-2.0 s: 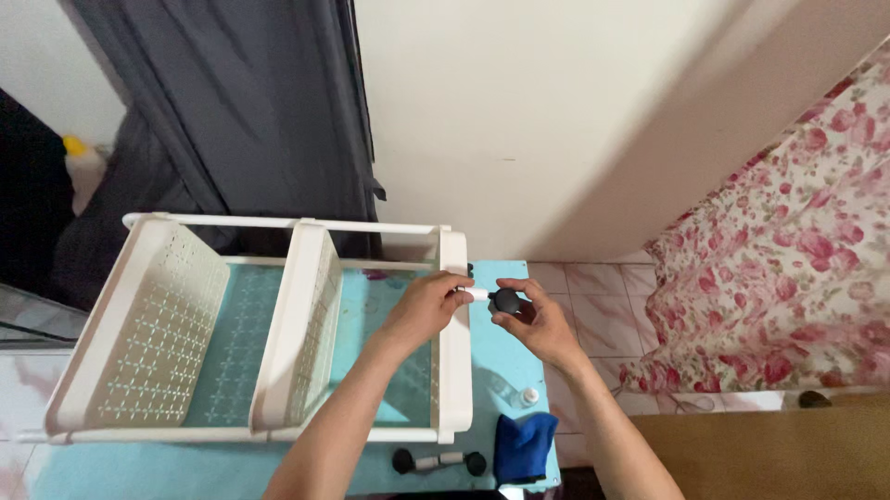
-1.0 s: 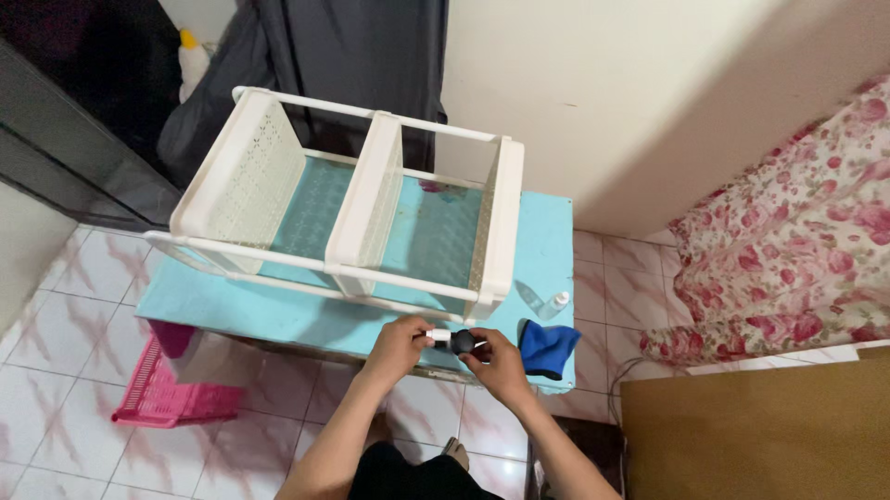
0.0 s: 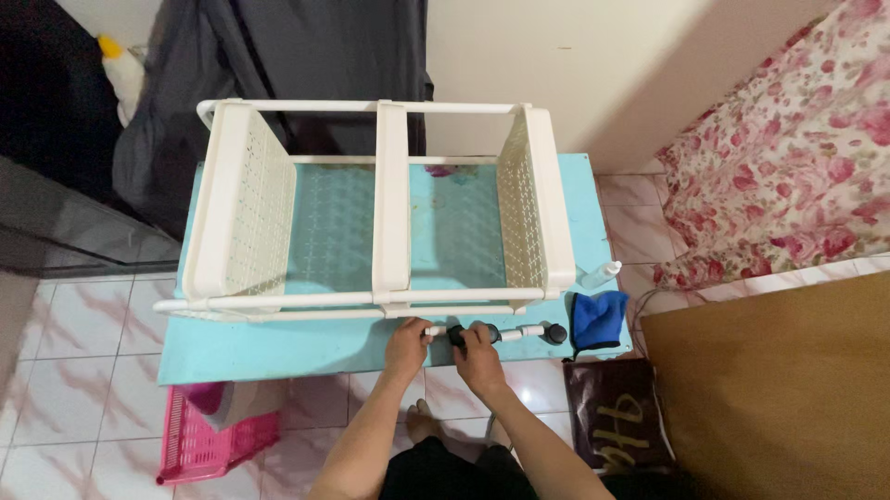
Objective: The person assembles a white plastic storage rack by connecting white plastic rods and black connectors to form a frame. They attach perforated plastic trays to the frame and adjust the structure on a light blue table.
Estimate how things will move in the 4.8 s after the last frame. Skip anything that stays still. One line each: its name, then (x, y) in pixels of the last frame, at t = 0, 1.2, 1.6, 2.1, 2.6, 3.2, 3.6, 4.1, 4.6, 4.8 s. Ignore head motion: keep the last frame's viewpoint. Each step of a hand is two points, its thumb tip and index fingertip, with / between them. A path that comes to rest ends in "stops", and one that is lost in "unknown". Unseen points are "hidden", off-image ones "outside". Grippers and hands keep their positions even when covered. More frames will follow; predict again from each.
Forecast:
left hand: (430, 336)/(429, 326) (564, 302)/(547, 260) (581, 284)/(576, 251) (521, 196)/(523, 180) (496, 159)/(492, 155) (496, 161)/(492, 148) (496, 158)/(495, 158) (504, 150)/(498, 153) (503, 157)/(496, 161) (505, 157)/(499, 160)
right hand: (456, 349)/(462, 332) (630, 293)/(650, 261) (639, 281)/(654, 247) (614, 208)/(622, 181) (561, 155)/(559, 140) (514, 158)/(511, 150) (508, 159)/(501, 156) stops

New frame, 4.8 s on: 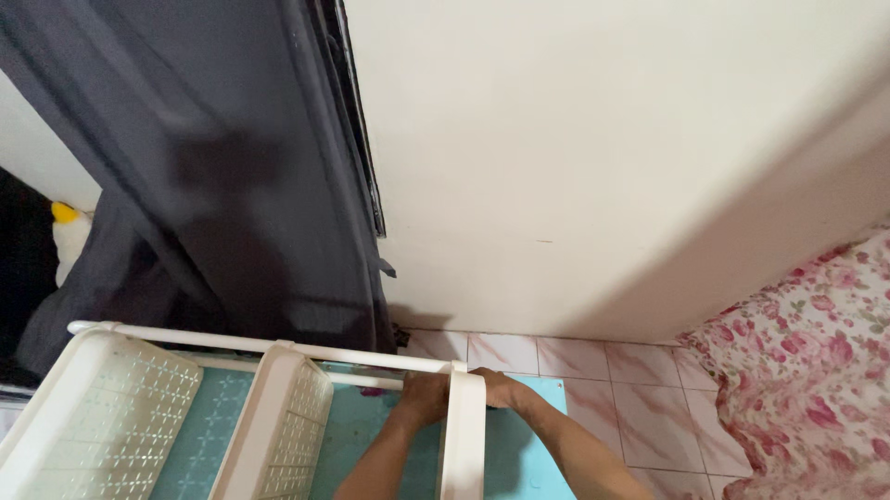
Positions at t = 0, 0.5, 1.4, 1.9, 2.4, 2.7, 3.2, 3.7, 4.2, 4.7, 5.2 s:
black caster wheel with white stem: hidden (489, 400) hidden hidden hidden hidden hidden hidden (490, 405) (508, 396) (511, 496)
left hand: (458, 395)/(452, 392) (451, 392)/(449, 389) (455, 398)/(449, 391) (454, 389)/(446, 392) (451, 405)/(448, 398) (454, 406)/(447, 400) (454, 405)/(445, 402) (456, 405)/(448, 400) (460, 407)/(451, 398) (433, 404)/(424, 372) (453, 497)/(445, 438)
right hand: (455, 395)/(461, 387) (453, 393)/(461, 389) (476, 407)/(470, 398) (478, 410)/(469, 400) (473, 410)/(467, 400) (481, 411)/(474, 400) (474, 419)/(467, 406) (476, 417)/(464, 402) (484, 410)/(478, 398) (503, 399)/(500, 377) (510, 487)/(501, 448)

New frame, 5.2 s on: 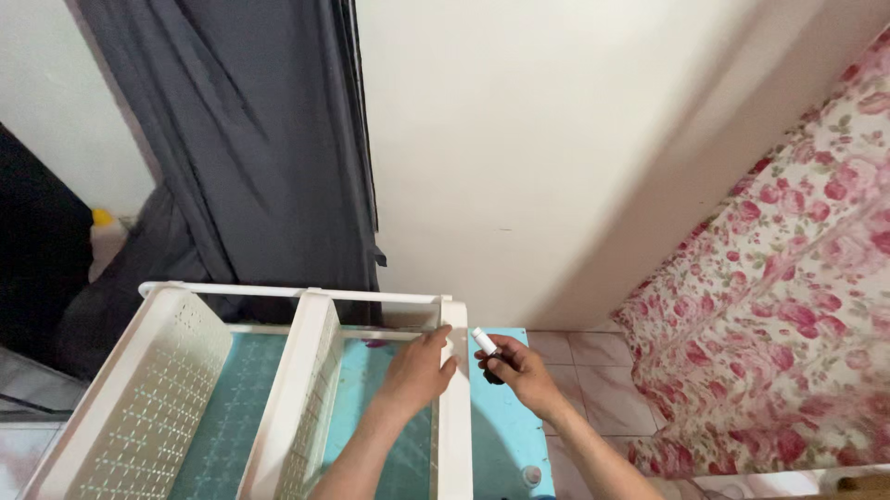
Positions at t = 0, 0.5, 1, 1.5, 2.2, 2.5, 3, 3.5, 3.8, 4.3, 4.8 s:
black caster wheel with white stem: (492, 356) outside outside outside outside stops
left hand: (454, 359)/(446, 327) (468, 490)/(468, 470) outside outside outside outside outside outside outside outside outside
right hand: (492, 362)/(484, 342) (504, 476)/(498, 451) outside outside outside outside outside outside outside/(450, 499) outside outside

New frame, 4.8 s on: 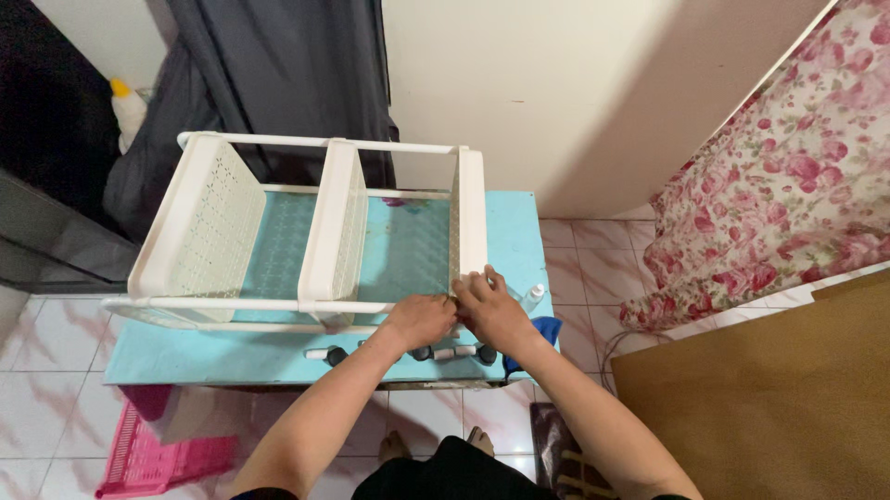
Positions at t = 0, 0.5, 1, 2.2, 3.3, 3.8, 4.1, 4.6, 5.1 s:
left hand: (452, 318)/(445, 314) (452, 320)/(444, 316) (454, 320)/(447, 311) (445, 331)/(446, 311) (315, 261)/(313, 270) (315, 262)/(312, 269) (314, 260)/(311, 267) (316, 265)/(310, 267) (280, 289)/(269, 260)
right hand: (463, 320)/(455, 300) (466, 321)/(455, 292) (466, 325)/(455, 282) (458, 289)/(471, 254) (327, 307)/(348, 295) (324, 306)/(348, 297) (323, 308)/(346, 299) (337, 311)/(345, 297) (342, 306)/(346, 295)

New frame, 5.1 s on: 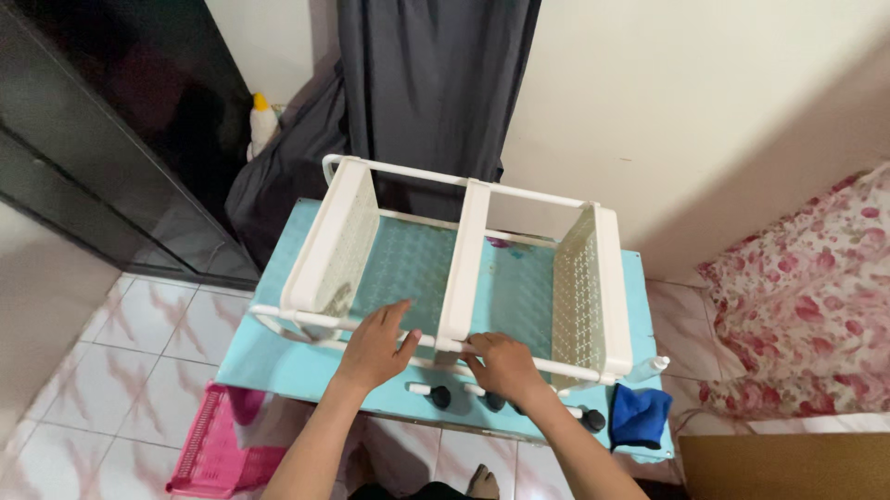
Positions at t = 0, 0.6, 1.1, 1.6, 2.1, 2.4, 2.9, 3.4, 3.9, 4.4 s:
left hand: (415, 333)/(406, 301) (310, 335)/(290, 287) (312, 333)/(294, 320) (307, 335)/(303, 324) (311, 336)/(305, 327) (309, 337)/(304, 326) (307, 361)/(295, 347) (337, 359)/(345, 343) (341, 358)/(338, 339) (331, 366)/(325, 336)
right hand: (466, 357)/(470, 346) (393, 346)/(395, 326) (409, 342)/(405, 333) (319, 333)/(348, 293) (308, 331)/(354, 295) (306, 332)/(353, 294) (330, 370)/(339, 366) (336, 353)/(347, 340) (349, 351)/(359, 345) (343, 350)/(361, 332)

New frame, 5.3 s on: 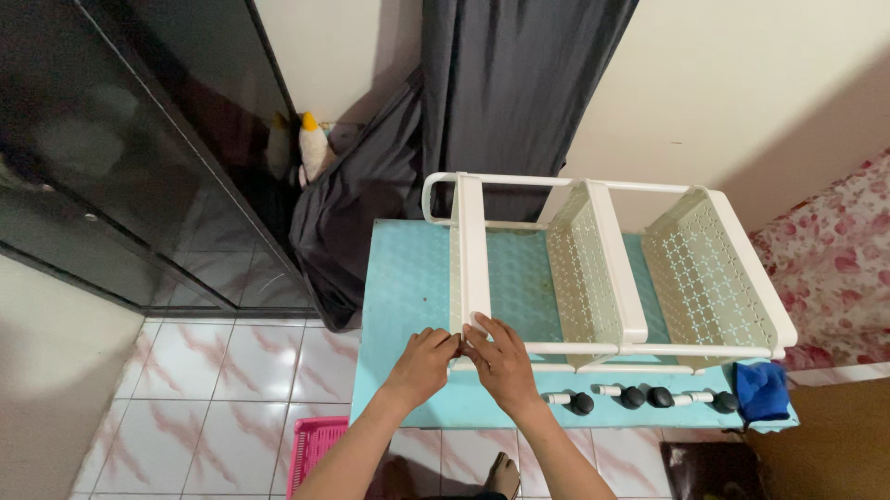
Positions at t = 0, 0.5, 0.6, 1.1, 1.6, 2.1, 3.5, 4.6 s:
white plastic three-tier storage rack: (598, 272) (598, 272) (598, 272) (598, 272) (598, 272) (598, 272) (611, 268) (635, 260)
white U-shaped plastic handle: (426, 353) (403, 378) (393, 379) (405, 398) (416, 412) (421, 419) stops
left hand: (447, 356)/(456, 352) (399, 338)/(404, 315) (371, 332)/(373, 313) (356, 371)/(358, 358) (370, 390)/(370, 381) (417, 376)/(408, 356) (463, 335)/(456, 333) (469, 235)/(469, 225)
right hand: (468, 349)/(466, 326) (472, 358)/(474, 342) (467, 371)/(468, 360) (452, 392)/(454, 380) (458, 397)/(463, 396) (530, 385)/(542, 382) (604, 340)/(628, 318) (633, 237)/(652, 241)

